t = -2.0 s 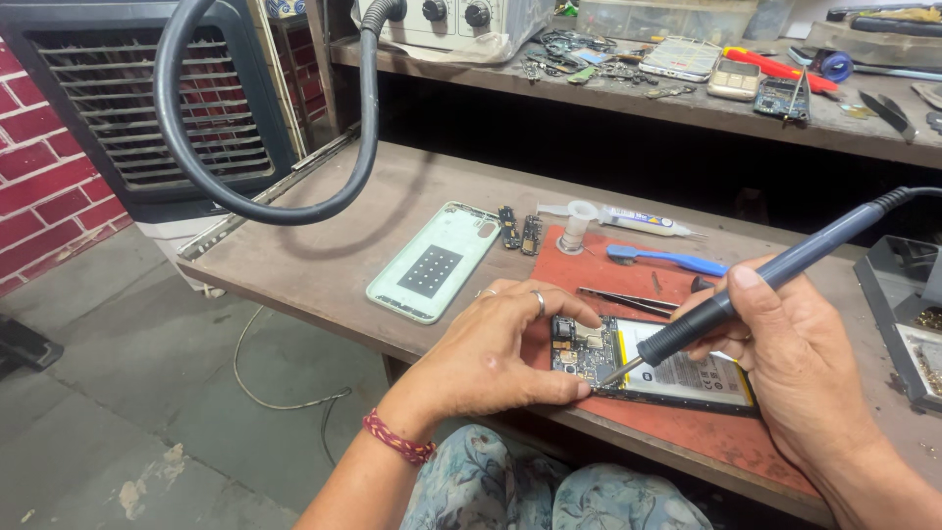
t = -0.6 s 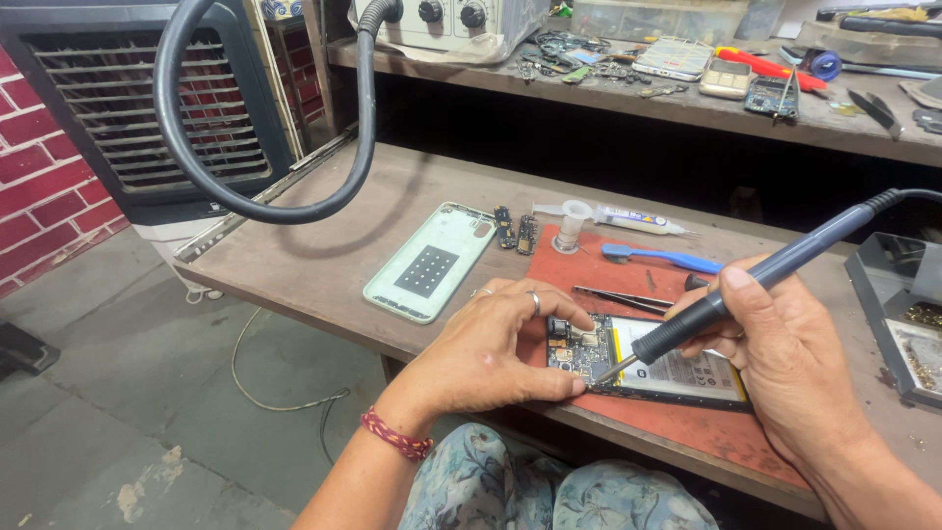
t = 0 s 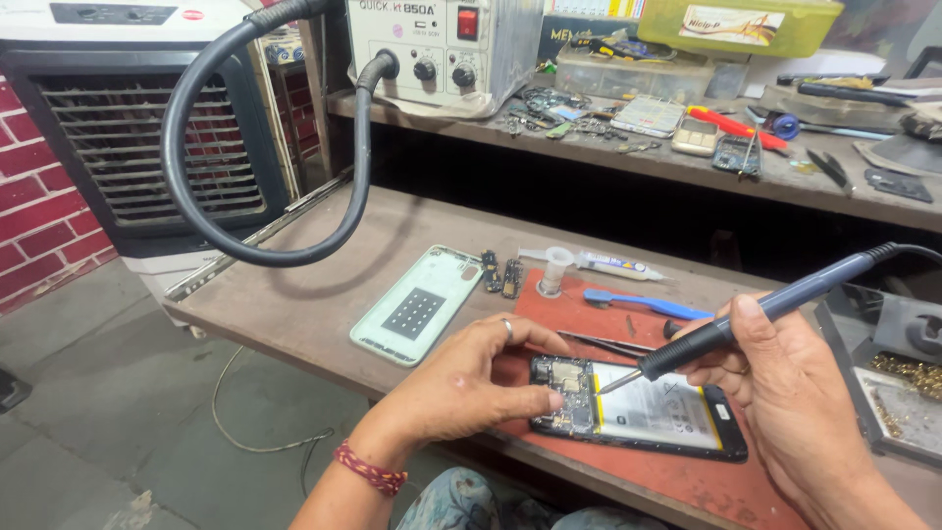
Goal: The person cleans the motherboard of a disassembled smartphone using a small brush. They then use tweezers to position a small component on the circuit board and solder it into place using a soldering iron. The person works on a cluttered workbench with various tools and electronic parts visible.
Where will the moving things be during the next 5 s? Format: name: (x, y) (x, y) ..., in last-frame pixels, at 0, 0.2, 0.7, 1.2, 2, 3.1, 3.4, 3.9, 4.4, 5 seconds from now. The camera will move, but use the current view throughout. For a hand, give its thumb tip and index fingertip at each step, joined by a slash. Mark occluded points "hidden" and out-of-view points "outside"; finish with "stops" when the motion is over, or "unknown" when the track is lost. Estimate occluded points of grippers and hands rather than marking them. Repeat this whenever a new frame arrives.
blue-grey soldering iron: (754, 314) (775, 302) (766, 283) (742, 291) (733, 297) (741, 301) (747, 304) (752, 310) (753, 328) (768, 359)
left hand: (554, 403)/(562, 363) (558, 372)/(560, 343) (628, 361)/(626, 348) (566, 355)/(576, 351) (569, 364)/(578, 353) (568, 366)/(575, 358) (567, 368)/(574, 361) (563, 368)/(569, 360) (570, 426)/(575, 383) (562, 457)/(578, 384)
right hand: (754, 298)/(716, 328) (775, 287)/(728, 323) (740, 284)/(720, 287) (701, 303)/(694, 299) (691, 306)/(691, 303) (702, 310)/(697, 301) (712, 314)/(707, 306) (715, 314)/(708, 308) (714, 339)/(706, 329) (726, 364)/(716, 352)

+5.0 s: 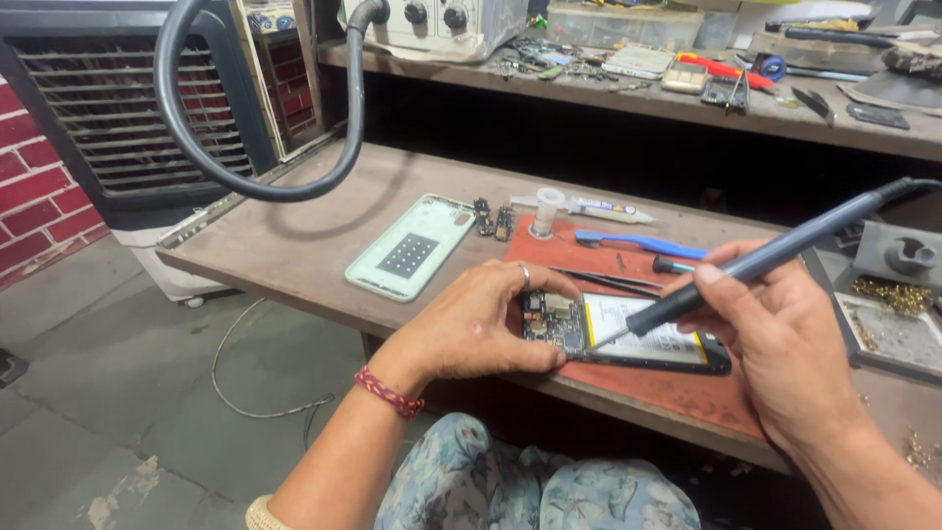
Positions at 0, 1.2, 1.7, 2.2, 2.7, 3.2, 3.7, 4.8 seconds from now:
blue-grey soldering iron: (751, 265) (777, 265) (779, 268) (798, 266) (791, 269) (840, 250) outside outside
left hand: (555, 360)/(571, 298) (561, 340)/(564, 291) (561, 342)/(561, 291) (560, 341)/(560, 293) (553, 348)/(557, 294) (558, 353)/(567, 289) (746, 291)/(760, 251) (779, 293)/(773, 252)
right hand: (711, 272)/(702, 265) (717, 274)/(719, 258) (719, 273)/(720, 260) (742, 271)/(742, 256) (740, 275)/(739, 262) (792, 247)/(777, 245) outside outside

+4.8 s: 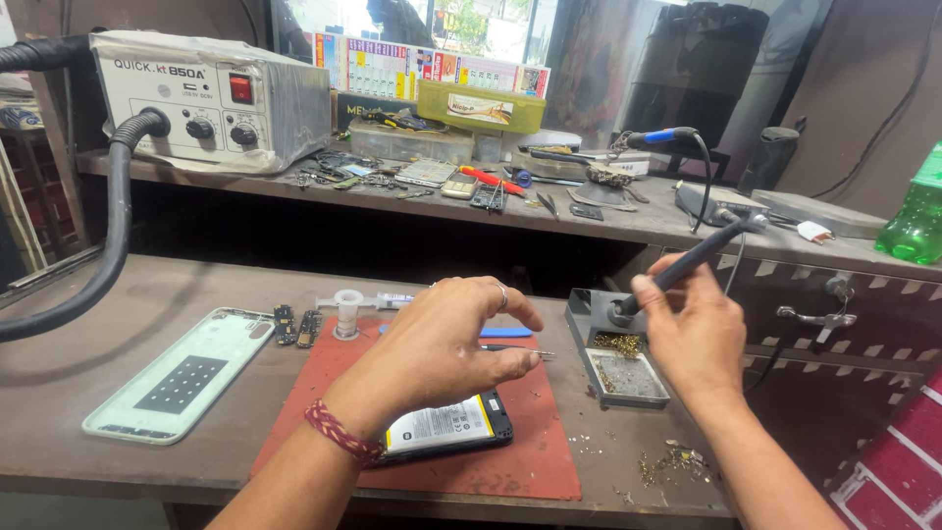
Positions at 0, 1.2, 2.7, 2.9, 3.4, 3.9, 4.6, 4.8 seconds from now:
blue-grey soldering iron: (681, 268) (667, 306) stops
left hand: (529, 364)/(524, 330) (438, 398)/(456, 359) (334, 368)/(346, 358) (333, 368)/(348, 357) (343, 374)/(358, 364) (332, 358)/(352, 345) (324, 359)/(347, 341) (333, 360)/(343, 340)
right hand: (638, 280)/(656, 274) (632, 324)/(640, 315) (410, 371)/(396, 355) (402, 369)/(391, 363) (393, 394)/(373, 391) (404, 397)/(383, 396) (402, 385)/(381, 388) (413, 358)/(397, 352)

